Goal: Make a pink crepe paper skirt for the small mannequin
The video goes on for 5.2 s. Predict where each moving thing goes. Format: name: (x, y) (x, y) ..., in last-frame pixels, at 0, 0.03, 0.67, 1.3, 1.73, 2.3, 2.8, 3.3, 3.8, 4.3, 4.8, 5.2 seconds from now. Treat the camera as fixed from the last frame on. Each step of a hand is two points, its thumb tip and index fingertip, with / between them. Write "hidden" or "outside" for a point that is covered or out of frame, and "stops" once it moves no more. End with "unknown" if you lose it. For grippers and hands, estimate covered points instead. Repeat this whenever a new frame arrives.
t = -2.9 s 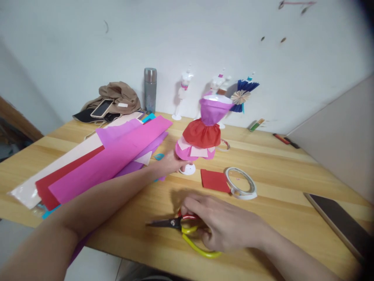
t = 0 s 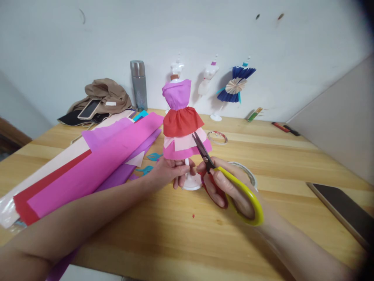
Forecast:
small mannequin in purple, red and pink paper dress: (182, 124) (182, 124) (186, 127) (184, 126) (168, 118) (178, 122) (182, 126) (181, 126) (183, 126) (183, 126) (183, 126) (181, 124)
scissors with red and yellow handles: (212, 170) (212, 170) (213, 169) (210, 171) (202, 180) (204, 176) (204, 175) (203, 177) (203, 176) (205, 177) (204, 176) (202, 177)
left hand: (196, 168)/(192, 173) (196, 167)/(192, 173) (197, 170)/(193, 176) (196, 169)/(191, 175) (182, 155)/(184, 158) (187, 160)/(182, 170) (189, 164)/(182, 173) (190, 164)/(183, 173) (189, 165)/(183, 174) (190, 166)/(184, 173) (190, 166)/(183, 174) (191, 163)/(186, 170)
right hand: (210, 171)/(201, 176) (210, 170)/(201, 175) (211, 167)/(201, 172) (210, 169)/(199, 174) (199, 180)/(194, 182) (203, 179)/(194, 179) (203, 177)/(194, 178) (202, 177)/(190, 181) (203, 175)/(193, 178) (202, 178)/(194, 180) (203, 178)/(195, 179) (200, 179)/(192, 180)

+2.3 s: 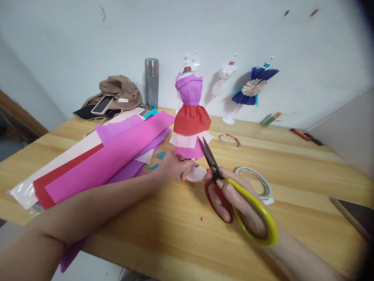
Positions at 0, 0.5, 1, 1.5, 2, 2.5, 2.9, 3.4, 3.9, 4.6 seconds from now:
small mannequin in purple, red and pink paper dress: (192, 122) (195, 125) (194, 126) (196, 125) (196, 125) (197, 126) (194, 124) (184, 116) (199, 125) (221, 133)
scissors with red and yellow handles: (220, 179) (220, 178) (218, 180) (220, 178) (221, 180) (219, 179) (217, 179) (209, 198) (181, 200) (181, 200)
left hand: (198, 161)/(193, 171) (200, 165)/(193, 173) (201, 166)/(194, 174) (200, 166)/(194, 175) (201, 167)/(195, 174) (201, 167)/(194, 175) (202, 165)/(197, 171) (195, 157)/(195, 156) (193, 159)/(195, 160) (191, 146)/(194, 155)
right hand: (220, 182)/(206, 181) (220, 180)/(206, 180) (218, 180)/(203, 183) (219, 178)/(206, 180) (218, 180)/(206, 182) (219, 181)/(207, 181) (215, 181)/(205, 182) (198, 206)/(198, 195) (213, 180)/(210, 182) (235, 103)/(231, 106)

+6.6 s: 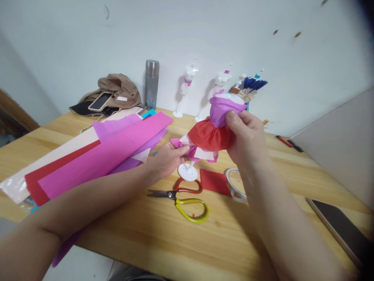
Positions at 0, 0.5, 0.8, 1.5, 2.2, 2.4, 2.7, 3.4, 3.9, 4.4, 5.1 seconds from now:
left hand: (195, 148)/(197, 147) (199, 148)/(200, 144) (197, 143)/(202, 141) (200, 145)/(204, 141) (201, 145)/(204, 142) (201, 145)/(203, 142) (204, 149)/(208, 143) (205, 148)/(209, 145) (199, 149)/(207, 146) (200, 146)/(212, 140) (202, 148)/(204, 143)
right hand: (226, 113)/(219, 115) (226, 111)/(218, 115) (229, 110)/(219, 114) (208, 153)/(207, 158) (214, 149)/(215, 155) (215, 150)/(213, 155) (208, 152)/(206, 156) (214, 151)/(211, 154) (206, 157)/(203, 160) (201, 161)/(198, 156) (230, 148)/(225, 152)

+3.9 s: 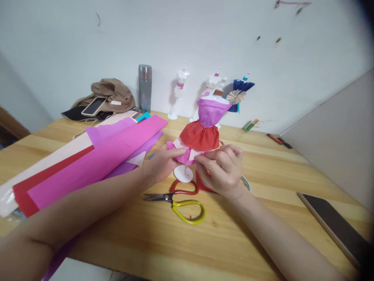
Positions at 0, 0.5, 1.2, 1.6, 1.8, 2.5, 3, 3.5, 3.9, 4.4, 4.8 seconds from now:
small mannequin in purple, red and pink paper dress: (200, 137) (200, 137) (201, 134) (193, 133) (185, 137) (191, 118) (184, 118) (193, 112) (209, 118) (219, 124) (215, 125)
left hand: (192, 151)/(199, 147) (193, 148)/(204, 142) (195, 150)/(197, 144) (194, 156)/(189, 151) (194, 157)/(189, 157) (196, 152)/(199, 154) unknown
right hand: (199, 158)/(197, 161) (195, 162)/(191, 157) (222, 148)/(217, 153) (199, 145)/(202, 141) (195, 150)/(198, 146) (188, 154)/(192, 149) (189, 161)/(193, 164) (194, 181)/(203, 191) (235, 145)/(229, 140) (244, 138)/(243, 146) (237, 140)/(235, 145)

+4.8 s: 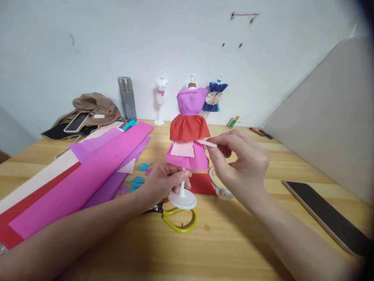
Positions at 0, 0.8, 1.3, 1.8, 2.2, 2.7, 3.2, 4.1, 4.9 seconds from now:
small mannequin in purple, red and pink paper dress: (189, 131) (192, 136) (191, 136) (189, 135) (189, 134) (188, 134) (183, 134) (184, 134) (180, 131)
left hand: (194, 173)/(189, 185) (195, 176)/(194, 186) (196, 175)/(191, 190) (195, 174)/(189, 190) (194, 173)/(189, 189) (191, 173)/(189, 189) (186, 168)/(188, 179) (187, 168)/(188, 179) (183, 166)/(181, 175)
right hand: (209, 144)/(207, 149) (208, 141)/(209, 148) (208, 144)/(207, 150) (204, 145)/(201, 151) (202, 147)/(202, 156) (199, 154)/(196, 158) (202, 150)/(203, 145) (209, 149)/(201, 149) (212, 147)/(206, 147)

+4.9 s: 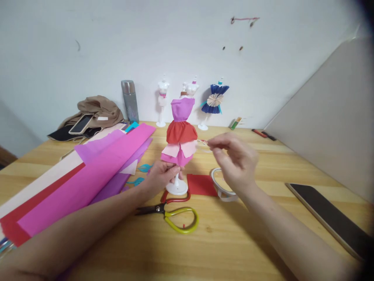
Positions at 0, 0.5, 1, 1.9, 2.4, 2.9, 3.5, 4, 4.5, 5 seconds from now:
small mannequin in purple, red and pink paper dress: (181, 133) (177, 133) (186, 140) (172, 135) (180, 139) (182, 140) (182, 145) (183, 145) (184, 146) (186, 147)
left hand: (184, 167)/(182, 177) (182, 166)/(181, 172) (179, 168)/(174, 174) (188, 156)/(186, 173) (195, 167)/(192, 185) (197, 170)/(192, 189) (199, 173)/(192, 191) (198, 175)/(191, 191) (199, 176)/(193, 194) (199, 179)/(193, 194)
right hand: (213, 149)/(207, 149) (205, 151)/(206, 163) (195, 126)/(193, 128) (188, 152)/(187, 128) (196, 147)/(188, 135) (201, 145)/(195, 147) (198, 144)/(190, 142) (201, 146)/(196, 147) (201, 148)/(195, 146) (199, 144)/(198, 147)

